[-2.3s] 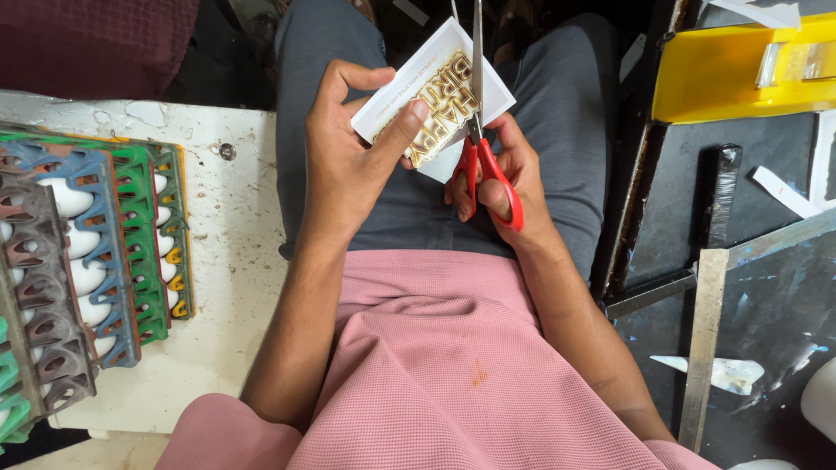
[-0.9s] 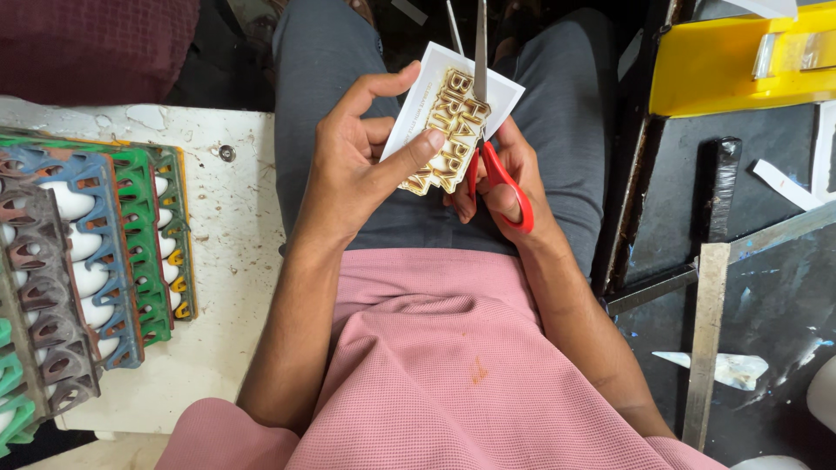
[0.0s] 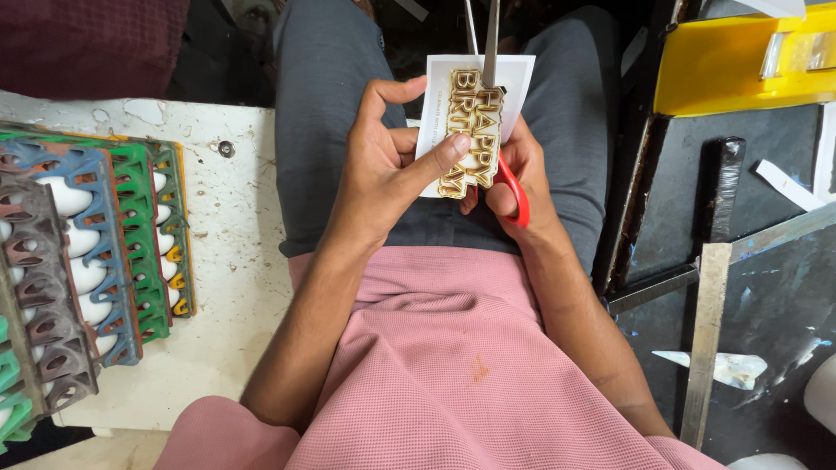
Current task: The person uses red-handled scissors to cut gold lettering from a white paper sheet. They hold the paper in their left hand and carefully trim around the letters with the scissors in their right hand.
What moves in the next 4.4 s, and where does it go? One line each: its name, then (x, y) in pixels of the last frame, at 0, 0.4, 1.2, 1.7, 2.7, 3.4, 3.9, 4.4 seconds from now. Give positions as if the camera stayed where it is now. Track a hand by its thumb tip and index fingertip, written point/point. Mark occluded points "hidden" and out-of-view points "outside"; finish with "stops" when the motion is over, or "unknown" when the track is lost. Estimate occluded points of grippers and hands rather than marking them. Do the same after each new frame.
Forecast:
red-handled scissors: (491, 136) (496, 136) (486, 126) (480, 130) (492, 121) (489, 125) (382, 41) (507, 118)
white paper with gold Happy Birthday lettering: (472, 127) (478, 124) (453, 114) (444, 117) (450, 105) (430, 93) hidden (441, 18)
left hand: (457, 140)/(426, 90) (463, 138)/(432, 89) (438, 127)/(419, 56) (431, 133)/(418, 58) (431, 117)/(388, 53) (403, 86)/(394, 53) unknown
right hand: (507, 198)/(473, 108) (500, 197)/(476, 103) (488, 197)/(477, 100) (488, 197)/(475, 97) (491, 178)/(483, 116) (481, 188)/(471, 135) (399, 342)/(372, 54) (518, 204)/(458, 122)

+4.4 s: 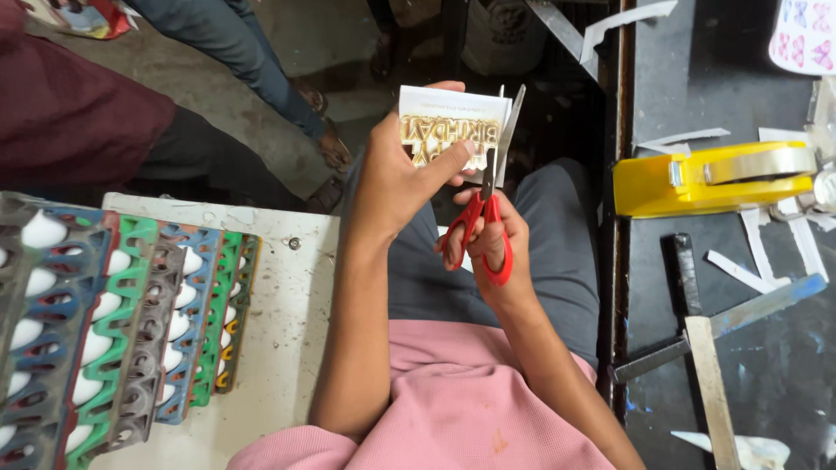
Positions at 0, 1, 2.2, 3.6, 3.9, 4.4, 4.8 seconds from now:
red-handled scissors: (489, 185) (441, 195) (434, 202) (434, 201) (433, 200) (435, 192) (479, 182)
white paper with gold Happy Birthday lettering: (451, 131) (398, 175) (391, 181) (390, 181) (393, 167) (390, 141) (443, 104)
left hand: (472, 141)/(460, 84) (411, 183)/(399, 151) (404, 188)/(399, 171) (404, 187)/(393, 158) (391, 173)/(382, 166) (391, 148)/(390, 149) (458, 118)/(445, 109)
right hand: (500, 227)/(459, 196) (445, 216)/(426, 214) (439, 226)/(424, 220) (430, 230)/(422, 219) (428, 227)/(422, 216) (436, 220)/(420, 209) (488, 219)/(453, 196)

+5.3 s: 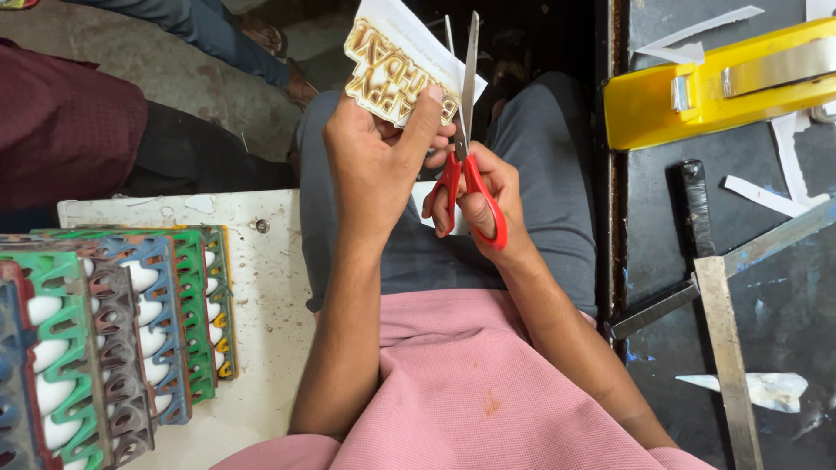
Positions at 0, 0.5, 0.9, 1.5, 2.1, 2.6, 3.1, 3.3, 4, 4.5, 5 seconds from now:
red-handled scissors: (462, 145) (456, 148) (445, 152) (433, 154) (427, 161) stops
white paper with gold Happy Birthday lettering: (405, 70) (395, 75) (380, 72) (389, 67) (385, 74) (386, 77) (384, 81) (382, 81) (379, 84) (395, 85) (387, 88)
left hand: (431, 92)/(426, 90) (422, 94)/(419, 91) (405, 94)/(348, 50) (403, 106)/(329, 33) (398, 111)/(328, 31) (396, 110)/(330, 41) (394, 110)/(328, 42) (391, 110)/(327, 44) (389, 110)/(324, 42) (406, 120)/(350, 50) (387, 105)/(337, 55)
right hand: (478, 204)/(434, 167) (474, 212)/(433, 169) (458, 215)/(428, 171) (451, 207)/(417, 179) (440, 215)/(413, 181) (434, 216)/(412, 178) (434, 217)/(411, 179) (432, 217)/(411, 178) (431, 218)/(409, 179) (448, 209)/(411, 180) (440, 217)/(411, 181)

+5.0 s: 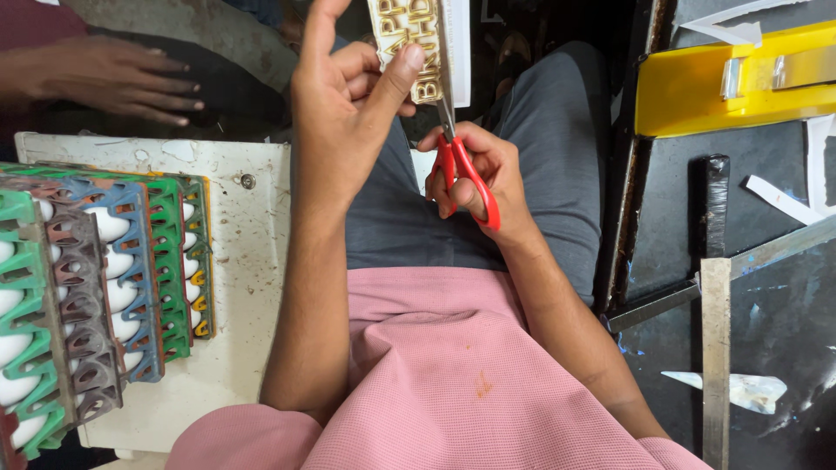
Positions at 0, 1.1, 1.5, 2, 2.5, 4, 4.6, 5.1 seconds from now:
red-handled scissors: (448, 127) (456, 126) (458, 126) (462, 121) (472, 114) (437, 130) (452, 121) (455, 120)
white paper with gold Happy Birthday lettering: (415, 34) (423, 29) (423, 32) (421, 36) (431, 36) (399, 53) (417, 51) (420, 50)
left hand: (415, 55)/outside (428, 63)/outside (433, 70)/outside (437, 70)/outside (449, 66)/(381, 5) (406, 81)/outside (433, 83)/outside (432, 84)/(376, 10)
right hand: (464, 190)/(429, 147) (480, 188)/(432, 146) (485, 187)/(432, 149) (493, 187)/(433, 141) (494, 177)/(437, 130) (451, 194)/(423, 153) (475, 182)/(425, 133) (467, 177)/(434, 141)

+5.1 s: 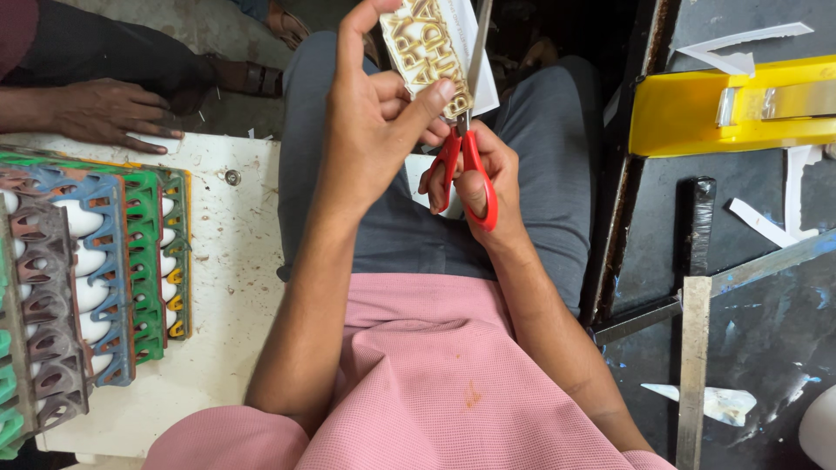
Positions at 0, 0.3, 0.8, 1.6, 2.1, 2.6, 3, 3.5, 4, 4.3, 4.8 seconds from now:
red-handled scissors: (464, 124) (442, 131) (444, 136) (439, 138) (444, 133) (450, 130) (450, 129) (452, 128) stops
white paper with gold Happy Birthday lettering: (434, 51) (410, 53) (427, 54) (425, 59) (429, 58) (428, 57) (423, 58) (426, 58) (427, 56) (425, 56) (435, 60)
left hand: (443, 86)/(391, 6) (411, 76)/outside (417, 83)/outside (414, 86)/outside (421, 83)/outside (429, 86)/(392, 10) (432, 87)/(391, 19) (435, 86)/(389, 22) (431, 84)/(386, 17) (428, 83)/(387, 14) (438, 88)/(400, 17)
right hand: (476, 183)/(438, 143) (458, 193)/(424, 152) (467, 198)/(425, 158) (464, 200)/(422, 164) (470, 193)/(425, 160) (472, 187)/(426, 154) (477, 187)/(426, 152) (468, 183)/(427, 144) (466, 185)/(431, 149) (463, 185)/(431, 149) (480, 183)/(432, 143)

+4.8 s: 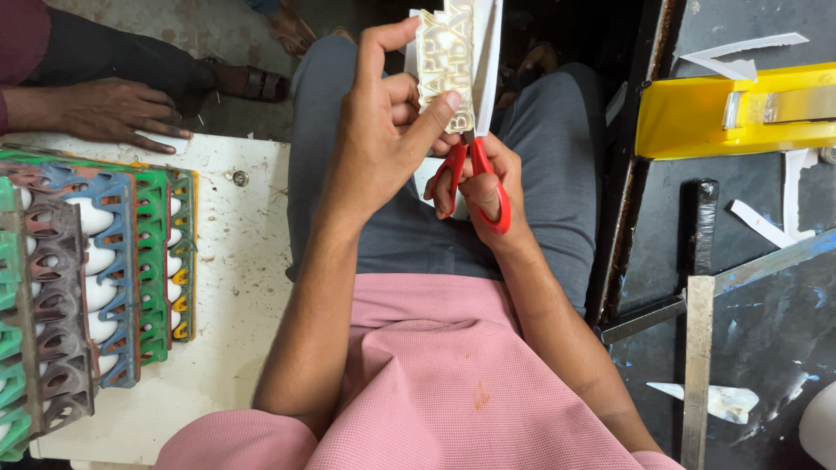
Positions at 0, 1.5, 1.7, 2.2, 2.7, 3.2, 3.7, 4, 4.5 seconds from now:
red-handled scissors: (469, 132) (464, 129) (463, 129) (455, 134) stops
white paper with gold Happy Birthday lettering: (448, 67) (442, 63) (439, 64) (425, 72) (423, 77) (421, 78) (422, 78) (428, 85) (427, 84)
left hand: (452, 94)/(415, 24) (445, 90)/(408, 24) (442, 91)/(405, 25) (432, 74)/(403, 41) (435, 79)/(425, 47) (432, 80)/(419, 36) (427, 80)/(397, 12) (436, 89)/(407, 7) (433, 88)/(405, 2)
right hand: (492, 188)/(442, 147) (469, 184)/(466, 107) (465, 183)/(464, 108) (463, 192)/(451, 117) (465, 195)/(447, 124) (462, 195)/(445, 132) (468, 197)/(444, 137) (475, 199)/(447, 129) (476, 204)/(450, 125)

